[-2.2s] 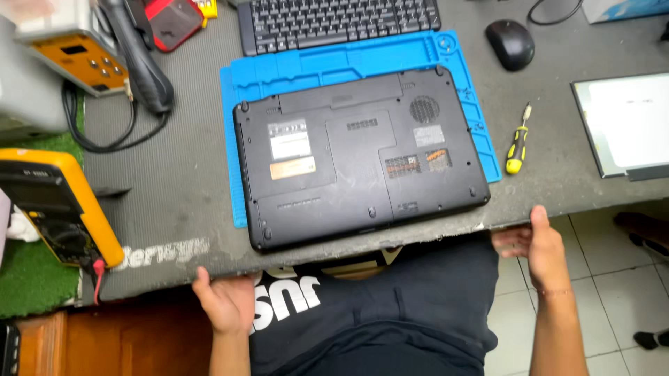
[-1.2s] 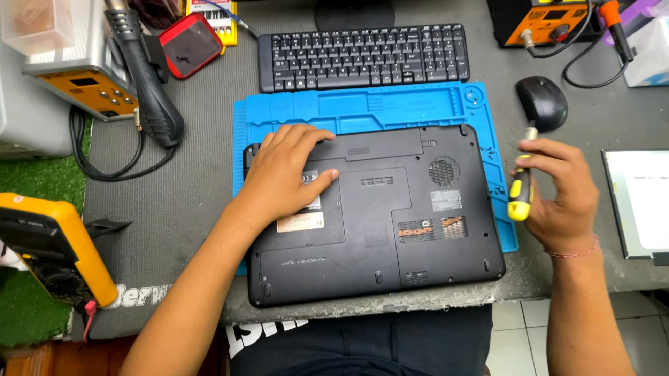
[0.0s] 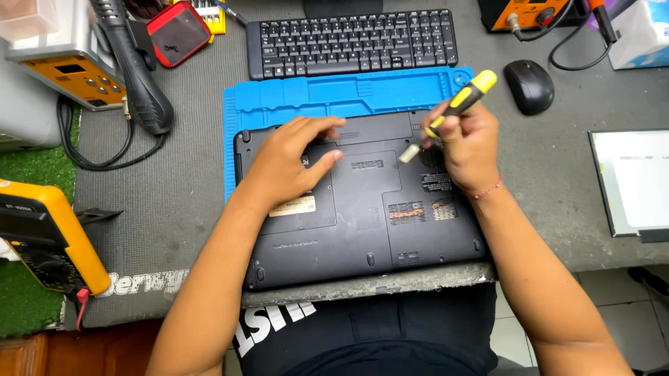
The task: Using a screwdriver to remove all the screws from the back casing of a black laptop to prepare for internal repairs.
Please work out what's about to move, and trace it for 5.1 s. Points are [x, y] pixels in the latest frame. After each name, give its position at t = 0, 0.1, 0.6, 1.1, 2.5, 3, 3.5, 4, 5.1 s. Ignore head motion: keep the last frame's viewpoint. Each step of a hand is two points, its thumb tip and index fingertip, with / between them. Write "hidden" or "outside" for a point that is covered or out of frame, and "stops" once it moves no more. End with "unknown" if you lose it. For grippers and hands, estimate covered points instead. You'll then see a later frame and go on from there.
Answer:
yellow and black screwdriver: [452, 111] [483, 108] [470, 117] [451, 129] [520, 101] [579, 100] [563, 112] [547, 146] [529, 160]
left hand: [336, 153]/[341, 126] [323, 151]/[324, 122] [322, 151]/[324, 120] [323, 154]/[325, 124] [323, 156]/[326, 120] [326, 154]/[329, 120] [336, 157]/[338, 132] [333, 153]/[335, 132] [380, 156]/[385, 132]
right hand: [449, 120]/[435, 119] [494, 103]/[465, 116] [480, 103]/[445, 128] [442, 131]/[452, 101] [540, 86]/[560, 53] [600, 91]/[664, 51] [564, 114]/[631, 67] [535, 152]/[593, 117] [505, 175]/[568, 146]

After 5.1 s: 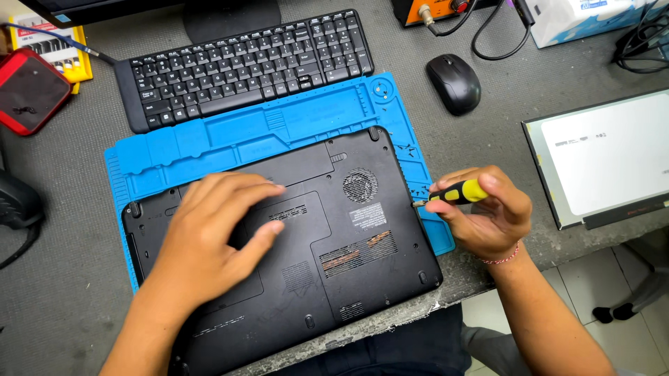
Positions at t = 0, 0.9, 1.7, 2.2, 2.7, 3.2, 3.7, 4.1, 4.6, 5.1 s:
yellow and black screwdriver: [452, 194] [448, 201] [450, 202] [454, 203] [455, 200] [454, 196] [448, 181] [468, 164] [449, 185] [456, 196]
left hand: [279, 225]/[280, 193] [490, 233]/[436, 203] [512, 245]/[445, 193] [504, 241]/[448, 193] [499, 225]/[452, 195] [509, 243]/[489, 177] [498, 208]/[491, 162] [402, 202]/[413, 197] [426, 171]/[460, 144] [522, 250]/[494, 178]
right hand: [431, 209]/[486, 182] [429, 215]/[441, 179] [442, 198]/[434, 200] [434, 201]/[434, 195] [436, 204]/[438, 192] [440, 197]/[437, 200] [446, 193]/[440, 174] [462, 176]/[470, 141] [443, 192]/[440, 163] [427, 201]/[436, 198]

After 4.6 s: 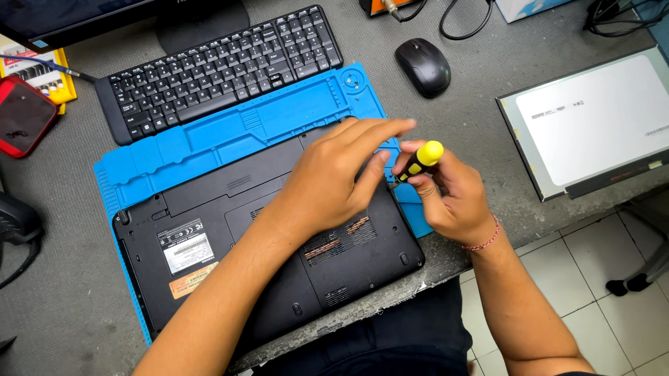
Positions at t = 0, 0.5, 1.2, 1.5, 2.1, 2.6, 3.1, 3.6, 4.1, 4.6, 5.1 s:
yellow and black screwdriver: [417, 164] [417, 172] [407, 170] [409, 167] [415, 170] [415, 161] [436, 151] [439, 119] [337, 120] [341, 143] [338, 141]
left hand: [383, 150]/[412, 121] [470, 214]/[442, 149] [435, 178]/[441, 150] [411, 179]/[451, 145] [434, 180]/[445, 147] [433, 170]/[449, 143] [402, 166]/[427, 135] [347, 164]/[351, 160] [280, 171]/[270, 164] [275, 171]/[267, 159] [269, 172]/[267, 162]
right hand: [413, 171]/[406, 143] [397, 182]/[406, 178] [407, 187]/[407, 157] [407, 184]/[408, 159] [405, 192]/[409, 156] [414, 178]/[407, 162] [425, 169]/[429, 135] [439, 131]/[443, 101] [335, 134]/[343, 104] [342, 156]/[354, 138] [340, 156]/[351, 131]

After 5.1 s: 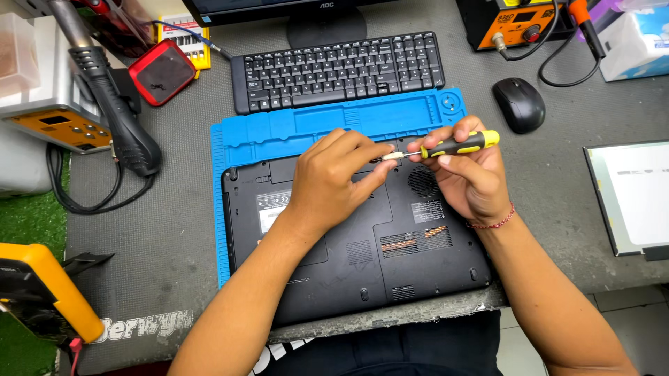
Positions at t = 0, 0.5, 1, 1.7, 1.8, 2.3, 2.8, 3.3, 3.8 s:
yellow and black screwdriver: [444, 147] [442, 144] [433, 133] [429, 135] [428, 135] [433, 134] [431, 133] [433, 135] [452, 139]
left hand: [389, 158]/[391, 149] [384, 174]/[381, 146] [292, 164]/[294, 153] [292, 165]/[293, 157] [293, 165]/[294, 158] [294, 164]/[294, 155] [295, 163]/[294, 154] [268, 169]/[261, 163] [194, 279]/[200, 241]
right hand: [442, 161]/[460, 141] [439, 155]/[454, 135] [433, 142]/[432, 117] [426, 142]/[426, 122] [426, 141]/[426, 122] [429, 139]/[431, 120] [429, 137]/[430, 119] [430, 139]/[429, 120] [456, 132]/[451, 115]

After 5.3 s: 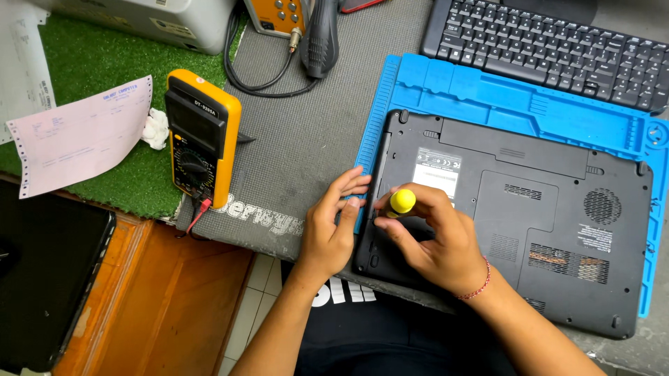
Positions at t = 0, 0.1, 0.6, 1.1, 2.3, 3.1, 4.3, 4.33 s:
yellow and black screwdriver: [399, 204] [396, 209] [399, 216] [386, 223] [392, 229] [495, 169] [472, 186] [460, 190]
left hand: [352, 196]/[360, 168] [352, 197]/[361, 168] [352, 193]/[363, 167] [377, 224]/[396, 211] [408, 234]/[417, 202] [342, 192]/[352, 180] stops
right hand: [384, 218]/[397, 188] [380, 219]/[400, 196] [369, 226]/[397, 215] [369, 229]/[388, 222] [377, 238]/[382, 214] [491, 181]/[495, 143] [460, 200]/[471, 165] [448, 205]/[458, 171]

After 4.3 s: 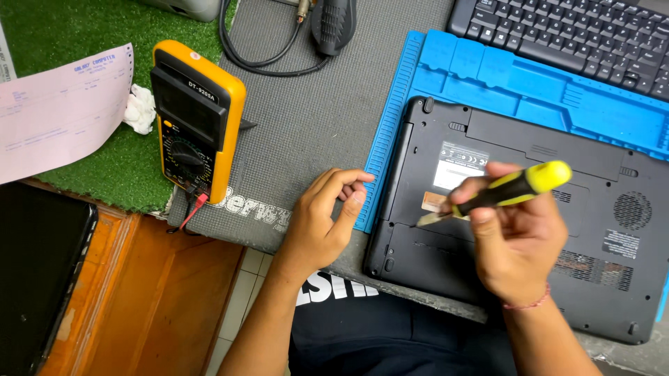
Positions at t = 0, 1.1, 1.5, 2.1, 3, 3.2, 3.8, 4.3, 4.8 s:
yellow and black screwdriver: [495, 194] [425, 221] [425, 232] [424, 229] [431, 231] [418, 233] [440, 200] [503, 159] [518, 163]
left hand: [359, 193]/[371, 180] [433, 239]/[466, 213] [480, 289]/[468, 226] [478, 293]/[479, 202] [465, 259]/[463, 227] [468, 279]/[443, 226] [405, 220]/[419, 189] [421, 224]/[423, 208] [414, 166]/[412, 158]
right hand: [482, 210]/[493, 171] [412, 227]/[411, 220] [412, 232]/[415, 214] [405, 233]/[411, 214] [413, 239]/[412, 225] [421, 236]/[407, 203] [436, 214]/[431, 181] [508, 169]/[503, 137] [518, 165]/[526, 141]

